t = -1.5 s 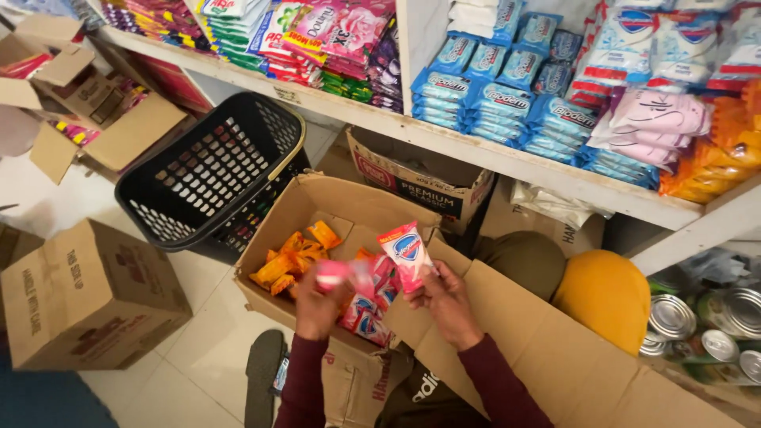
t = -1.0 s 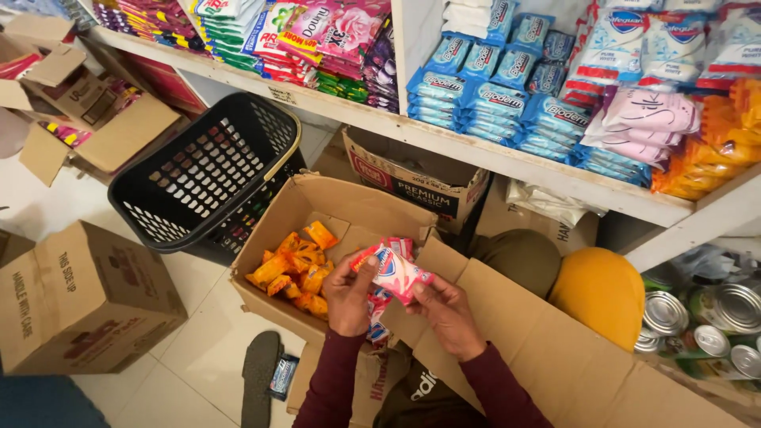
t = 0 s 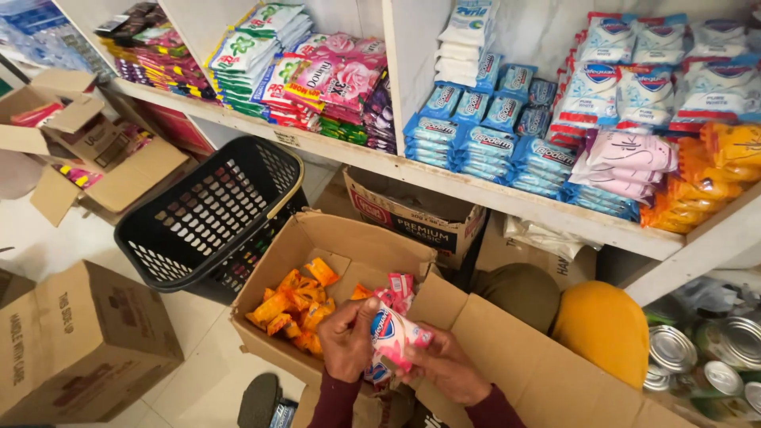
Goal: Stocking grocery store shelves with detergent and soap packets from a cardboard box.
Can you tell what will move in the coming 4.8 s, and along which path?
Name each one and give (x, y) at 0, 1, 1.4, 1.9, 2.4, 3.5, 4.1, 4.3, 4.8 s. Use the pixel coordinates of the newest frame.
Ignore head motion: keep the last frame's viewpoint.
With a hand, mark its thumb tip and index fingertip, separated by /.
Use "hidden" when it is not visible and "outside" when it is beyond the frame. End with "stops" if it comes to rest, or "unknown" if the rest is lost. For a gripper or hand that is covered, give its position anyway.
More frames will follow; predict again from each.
pink Safeguard soap packet: (396, 336) (431, 346) (430, 333) (427, 335) (454, 318) (498, 211) (512, 190) (514, 179) (501, 129)
left hand: (372, 302)/(374, 301) (421, 328)/(424, 322) (427, 324)/(426, 311) (416, 312)/(415, 317) (443, 342)/(445, 332) (468, 223)/(457, 199) (489, 193)/(473, 176) (514, 202)/(493, 165) (502, 148)/(477, 107)
right hand: (407, 346)/(395, 329) (434, 337)/(424, 323) (437, 322)/(435, 325) (426, 330)/(422, 317) (458, 289)/(452, 301) (499, 188)/(485, 191) (507, 177)/(499, 191) (507, 174)/(503, 178) (518, 162)/(501, 162)

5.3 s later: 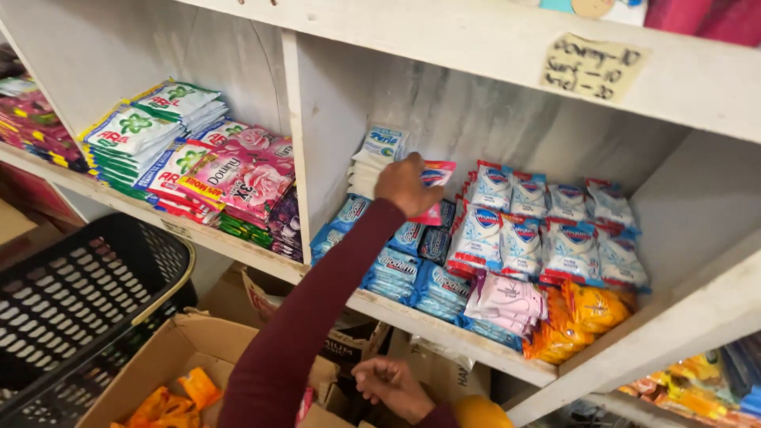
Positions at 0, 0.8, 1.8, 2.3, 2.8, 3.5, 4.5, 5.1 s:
pink Safeguard soap packet: (430, 190) (442, 193) (448, 204) (443, 207) (441, 218) stops
pink Safeguard soap packet: hidden hidden hidden hidden hidden (272, 413) (246, 398) (300, 379)
left hand: (441, 189)/(421, 166) (437, 191)/(433, 187) (445, 212)/(438, 197) (436, 210)/(435, 200) (366, 278)/(361, 261) (265, 427)/(257, 421) (254, 397)/(252, 371) (311, 408)/(299, 359)
right hand: (360, 375)/(355, 374) (358, 366)/(359, 369) (355, 365)/(356, 372) (356, 365)/(353, 370) (365, 380)/(360, 375) (350, 381)/(352, 369) (310, 400)/(305, 392) (307, 402)/(303, 386)

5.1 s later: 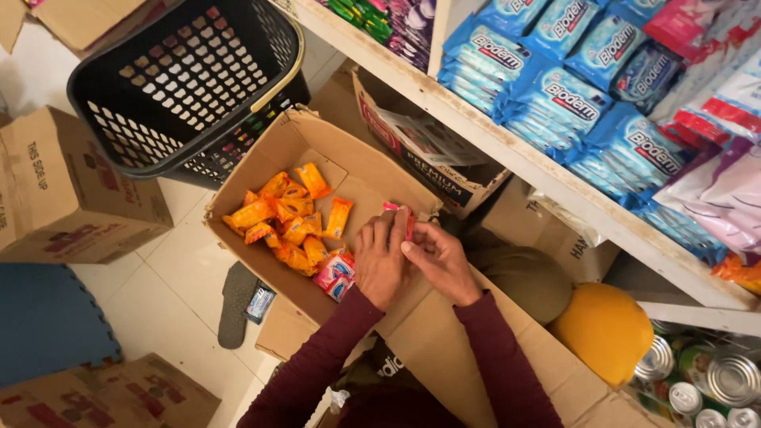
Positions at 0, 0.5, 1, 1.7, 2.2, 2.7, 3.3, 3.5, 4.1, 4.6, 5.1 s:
pink Safeguard soap packet: (402, 224) (400, 234) (396, 242) (401, 245) (407, 238) (411, 236) (412, 252) (415, 257) (427, 263) (416, 289) (454, 342)
left hand: (410, 254)/(403, 206) (395, 261)/(392, 201) (402, 262)/(397, 239) (401, 269)/(398, 241) (401, 269)/(396, 262) (399, 267)/(396, 268) (411, 258)/(410, 243) (413, 251)/(412, 243) (422, 270)/(417, 253) (396, 297)/(397, 295) (451, 391)/(429, 386)
right hand: (406, 247)/(403, 228) (415, 244)/(417, 241) (429, 239)/(427, 236) (421, 244)/(419, 243) (434, 233)/(431, 235) (441, 231)/(435, 234) (433, 239)/(429, 237) (427, 237)/(421, 245) (445, 246)/(415, 239) (445, 265)/(415, 260) (477, 296)/(447, 304)

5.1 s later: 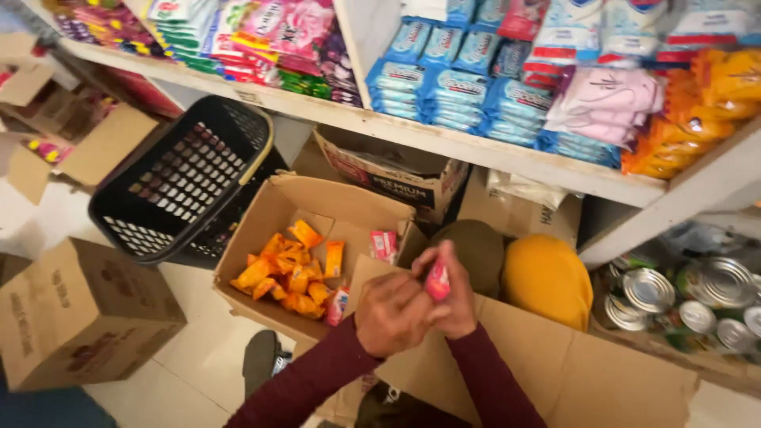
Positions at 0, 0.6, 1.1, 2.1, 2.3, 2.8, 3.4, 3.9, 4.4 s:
pink Safeguard soap packet: (438, 279) (416, 271) (413, 259) (427, 274) (449, 282) (443, 245) (506, 146) outside outside
left hand: (440, 307)/(421, 307) (411, 289)/(408, 240) (404, 259)/(414, 257) (413, 237)/(393, 259) (445, 273)/(422, 289) (451, 248)/(456, 225) (499, 156)/(496, 147) outside outside
right hand: (451, 246)/(429, 260) (447, 264)/(425, 245) (451, 262)/(441, 254) (460, 275)/(441, 278) (484, 261)/(454, 266) (458, 241)/(461, 213) (564, 102)/(537, 95) (434, 208)/(430, 204) (442, 215)/(433, 210)

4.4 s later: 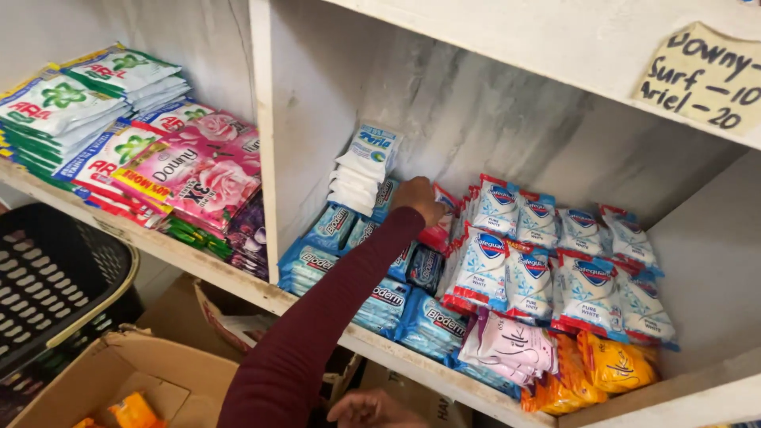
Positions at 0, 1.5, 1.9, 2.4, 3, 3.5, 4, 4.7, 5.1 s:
pink Safeguard soap packet: (439, 210) (441, 220) (443, 222) (443, 222) (450, 216) (444, 214) (443, 227) stops
left hand: (447, 208)/(427, 199) (419, 213)/(416, 212) (442, 209)/(423, 213) (441, 215)/(427, 216) (444, 213)/(443, 207) (440, 211)/(446, 203) (425, 255)/(434, 239) outside outside/(249, 416)
right hand: (347, 426)/(336, 414) outside/(343, 425) outside/(342, 425) outside outside/(347, 424) outside outside/(353, 421) outside outside

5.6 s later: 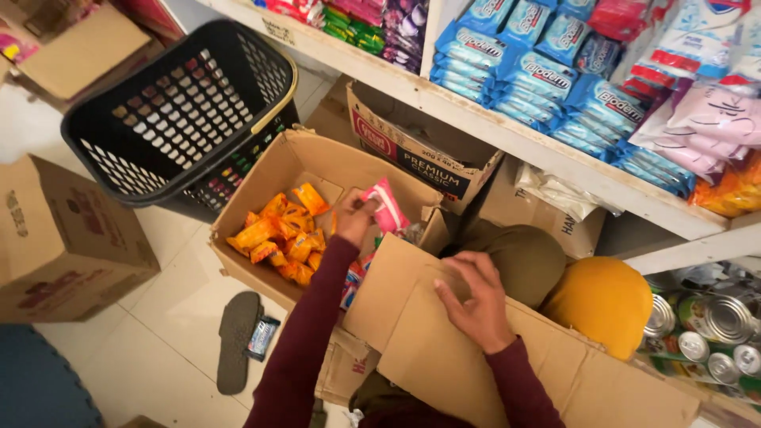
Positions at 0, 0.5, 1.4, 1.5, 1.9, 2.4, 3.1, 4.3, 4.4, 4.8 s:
pink Safeguard soap packet: (385, 206) (423, 299) (424, 310) (421, 306) (426, 291) (428, 286) (452, 309) (471, 321) (480, 309) (473, 302)
left hand: (377, 201)/(372, 204) (406, 335)/(411, 331) (421, 270)/(421, 282) (411, 263)/(415, 271) (407, 261)/(421, 252) (419, 268)/(427, 250) (454, 294)/(458, 294) (477, 315)/(472, 279) (481, 331)/(482, 314) (462, 317)/(471, 300)
right hand: (438, 282)/(447, 261) (448, 292)/(422, 271) (438, 307)/(419, 307) (423, 322)/(415, 310) (439, 311)/(435, 291) (427, 318)/(421, 317) (474, 303)/(470, 291) (502, 300)/(495, 300) (517, 293)/(508, 296) (510, 285)/(501, 289)

